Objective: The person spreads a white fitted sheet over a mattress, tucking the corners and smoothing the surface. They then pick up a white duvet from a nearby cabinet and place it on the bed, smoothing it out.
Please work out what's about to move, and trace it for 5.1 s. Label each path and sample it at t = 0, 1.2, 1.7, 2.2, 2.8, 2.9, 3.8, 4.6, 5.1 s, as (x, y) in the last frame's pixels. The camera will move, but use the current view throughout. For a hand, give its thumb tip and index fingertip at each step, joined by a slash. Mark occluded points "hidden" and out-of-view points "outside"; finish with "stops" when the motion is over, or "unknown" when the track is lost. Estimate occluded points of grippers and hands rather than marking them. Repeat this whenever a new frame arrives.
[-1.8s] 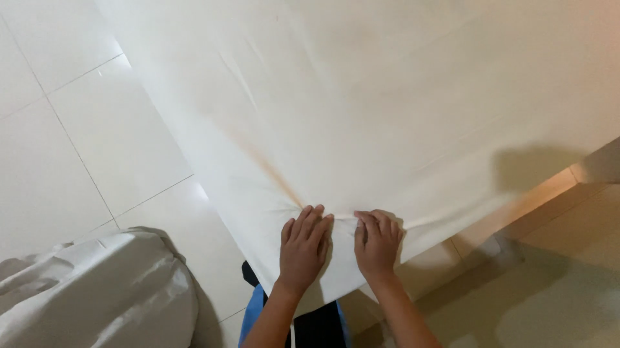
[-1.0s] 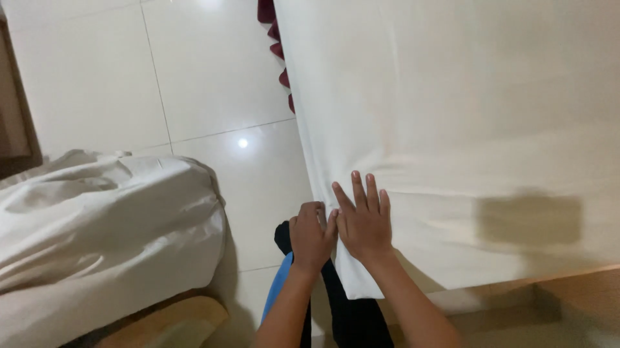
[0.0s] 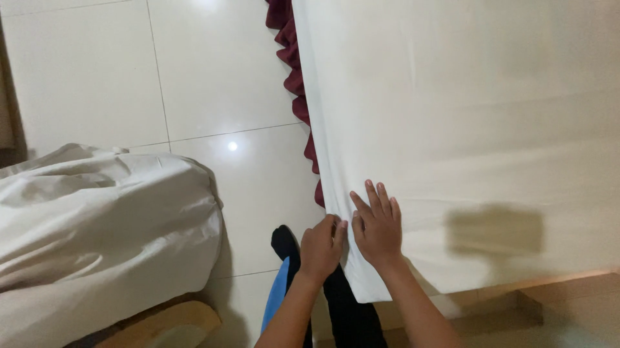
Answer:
white fitted sheet: (465, 140) outside stops
left hand: (348, 225)/(342, 229) (299, 239)/(291, 206) outside/(124, 309) unknown
right hand: (357, 215)/(353, 194) (307, 235)/(298, 201) outside/(168, 322) outside/(28, 294) unknown

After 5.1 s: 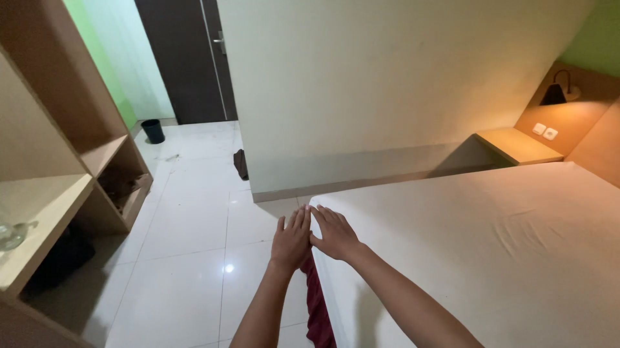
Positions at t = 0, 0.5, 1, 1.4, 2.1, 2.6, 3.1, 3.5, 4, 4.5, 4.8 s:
white fitted sheet: (480, 256) (480, 256) (480, 256) (480, 256) (480, 256) (480, 256) (480, 256) (480, 256) (480, 256) (398, 247) (391, 252)
left hand: (310, 237)/(307, 208) (301, 219)/(302, 198) (340, 186)/(340, 165) (340, 182)/(337, 164) (333, 176)/(335, 165) (322, 178)/(328, 172) (325, 168)/(324, 168) (327, 167)/(327, 166) (331, 184)/(341, 181) stops
right hand: (310, 236)/(314, 206) (302, 221)/(308, 201) (339, 186)/(344, 167) (340, 182)/(338, 163) (333, 173)/(340, 161) (326, 174)/(338, 171) (325, 182)/(336, 177) (327, 183)/(338, 179) (321, 188)/(336, 188) (322, 191)/(335, 195) (324, 192)/(338, 196)

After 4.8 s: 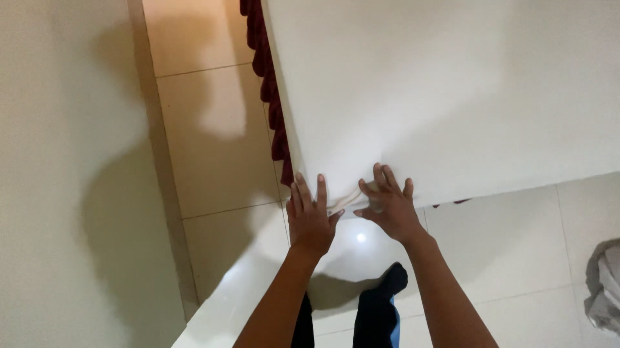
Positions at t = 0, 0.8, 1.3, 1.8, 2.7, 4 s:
white fitted sheet: (441, 97) (504, 144) outside stops
left hand: (342, 213)/(319, 178) (310, 239)/(309, 236) (368, 310)/(383, 271) outside outside outside
right hand: (359, 218)/(360, 186) (330, 256)/(328, 253) (376, 322)/(392, 285) outside outside outside

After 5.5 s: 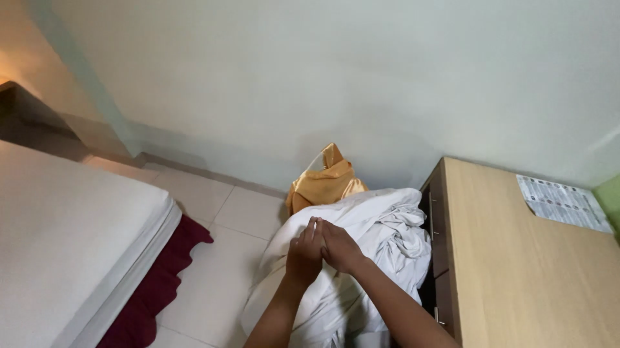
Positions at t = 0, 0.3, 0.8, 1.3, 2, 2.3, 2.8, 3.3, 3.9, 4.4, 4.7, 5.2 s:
left hand: (319, 248)/(318, 219) (307, 249)/(309, 220) (300, 247)/(297, 220) (316, 205)/(311, 182) (372, 222)/(356, 197) (371, 227)/(354, 202) (372, 226)/(354, 207) (373, 231)/(355, 208) (370, 238)/(356, 209) (363, 243)/(354, 209) (358, 242)/(350, 211) (349, 237)/(346, 211)
right hand: (323, 249)/(319, 219) (313, 254)/(311, 229) (299, 250)/(302, 225) (314, 210)/(313, 186) (373, 220)/(369, 207) (369, 222)/(368, 207) (366, 223)/(365, 208) (380, 240)/(369, 209) (379, 239)/(369, 208) (368, 244)/(362, 210) (360, 246)/(357, 214) (351, 242)/(353, 216)

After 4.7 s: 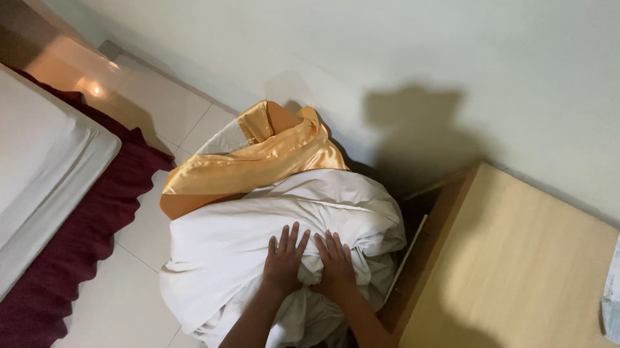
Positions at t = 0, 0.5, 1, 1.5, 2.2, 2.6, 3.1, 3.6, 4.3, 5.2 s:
white duvet: (286, 251) (286, 251) (274, 254) (272, 284) (263, 319) (267, 308) (273, 284) (269, 269) (268, 245) (281, 274)
left hand: (305, 284)/(306, 231) (298, 268)/(300, 229) (299, 268)/(301, 229) (277, 297)/(282, 281) outside/(227, 321) (228, 340)/(240, 298) (242, 316)/(264, 267) (250, 301)/(261, 256) (254, 260)/(259, 242) (268, 293)/(270, 267)
right hand: (308, 289)/(317, 236) (299, 276)/(311, 236) (310, 264)/(316, 236) (297, 305)/(296, 282) outside/(226, 326) (260, 325)/(288, 271) (253, 339)/(267, 279) (261, 298)/(268, 260) (265, 261)/(265, 243) (268, 299)/(280, 274)

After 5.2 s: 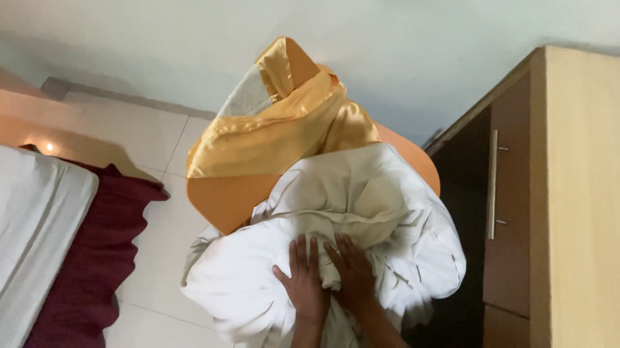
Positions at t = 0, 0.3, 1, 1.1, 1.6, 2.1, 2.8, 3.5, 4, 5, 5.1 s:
white duvet: (327, 246) (320, 244) (418, 342) outside hidden hidden hidden hidden hidden hidden hidden
left hand: (318, 275)/(315, 238) (311, 275)/(310, 231) (370, 324)/(355, 262) outside unknown
right hand: (322, 279)/(330, 242) (311, 270)/(318, 240) outside/(363, 302) outside unknown

